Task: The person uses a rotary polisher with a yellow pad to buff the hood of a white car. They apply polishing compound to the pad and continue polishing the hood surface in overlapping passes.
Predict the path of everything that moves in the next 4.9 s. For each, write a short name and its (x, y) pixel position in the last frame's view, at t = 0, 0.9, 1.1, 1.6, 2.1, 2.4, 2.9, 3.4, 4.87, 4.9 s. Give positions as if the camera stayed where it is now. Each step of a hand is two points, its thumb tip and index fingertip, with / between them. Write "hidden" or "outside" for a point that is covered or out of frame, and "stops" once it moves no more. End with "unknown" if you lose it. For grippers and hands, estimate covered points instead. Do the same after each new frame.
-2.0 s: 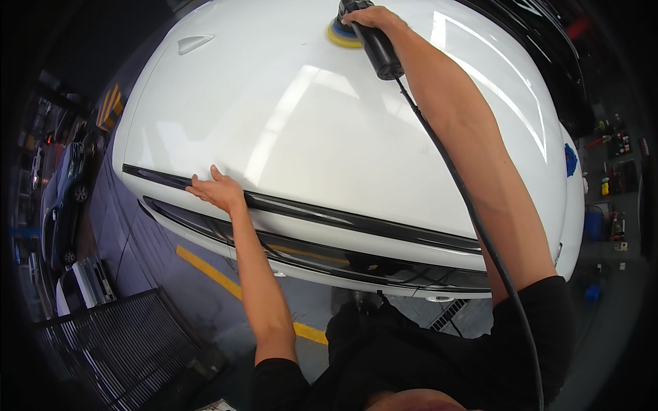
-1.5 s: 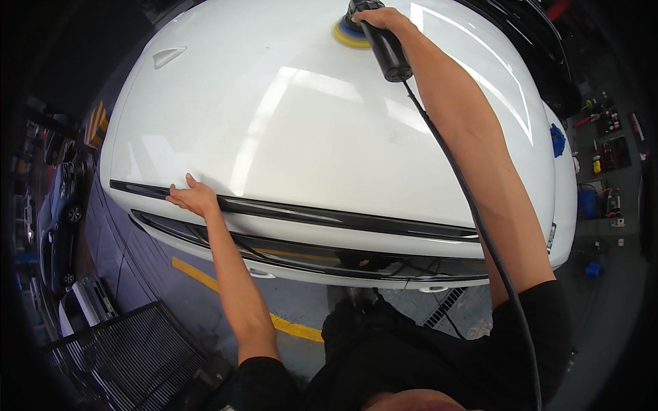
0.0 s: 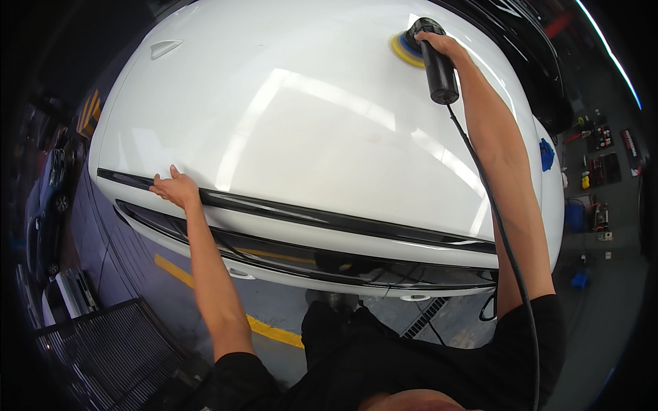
black corded polisher with yellow pad: (433, 60) (345, 26) (323, 27) (283, 43) (288, 52) (309, 52) (338, 56) (384, 64) (453, 111) (450, 112)
right hand: (413, 37)/(426, 40) (317, 12)/(339, 10) (293, 15)/(317, 12) (254, 35)/(278, 26) (256, 44)/(281, 34) (278, 41)/(302, 33) (310, 39)/(334, 35) (356, 42)/(379, 43) (436, 84)/(453, 93) (433, 85)/(450, 94)

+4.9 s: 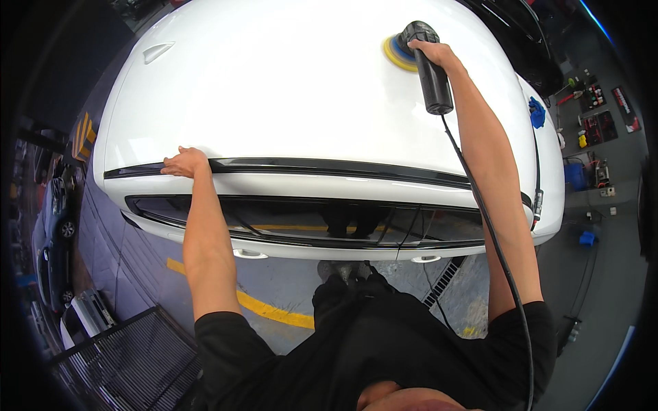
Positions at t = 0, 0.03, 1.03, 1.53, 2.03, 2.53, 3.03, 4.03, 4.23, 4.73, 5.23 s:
black corded polisher with yellow pad: (428, 67) (426, 68) (375, 52) (347, 46) (312, 43) (283, 43) (264, 49) (299, 63) (313, 63) (356, 70) (409, 88)
right hand: (407, 45)/(426, 52) (405, 46)/(423, 53) (347, 37)/(368, 42) (317, 34)/(340, 36) (281, 35)/(305, 32) (251, 41)/(274, 33) (230, 51)/(254, 38) (265, 59)/(287, 50) (280, 57)/(302, 49) (326, 58)/(347, 55) (383, 71)/(402, 73)

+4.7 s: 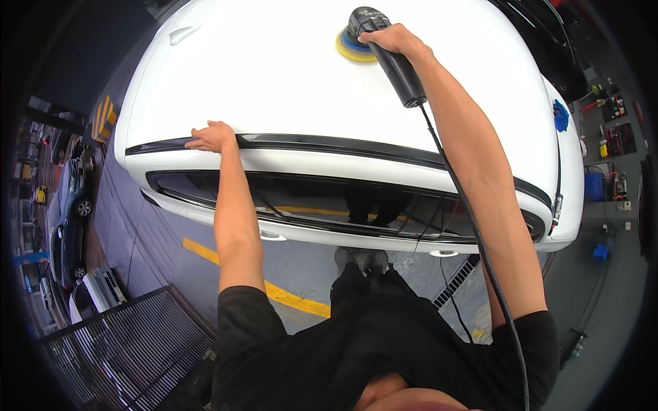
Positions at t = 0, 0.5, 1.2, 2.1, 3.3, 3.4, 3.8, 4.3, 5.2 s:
black corded polisher with yellow pad: (389, 58) (441, 79) (418, 81) (329, 73) (281, 117) (288, 118) (319, 117) (388, 120) (471, 164)
left hand: (209, 121)/(192, 132) (210, 116)/(193, 128) (414, 52)/(407, 37) (306, 30)/(306, 25) (268, 65)/(276, 65) (279, 66)/(286, 66) (318, 63)/(323, 64) (403, 70)/(403, 72) (490, 117)/(488, 117)
right hand: (359, 43)/(380, 42) (415, 59)/(434, 63) (391, 55)/(401, 56) (296, 73)/(310, 51) (271, 121)/(280, 114) (280, 123)/(287, 120) (314, 122)/(320, 123) (390, 125)/(383, 125) (479, 168)/(464, 169)

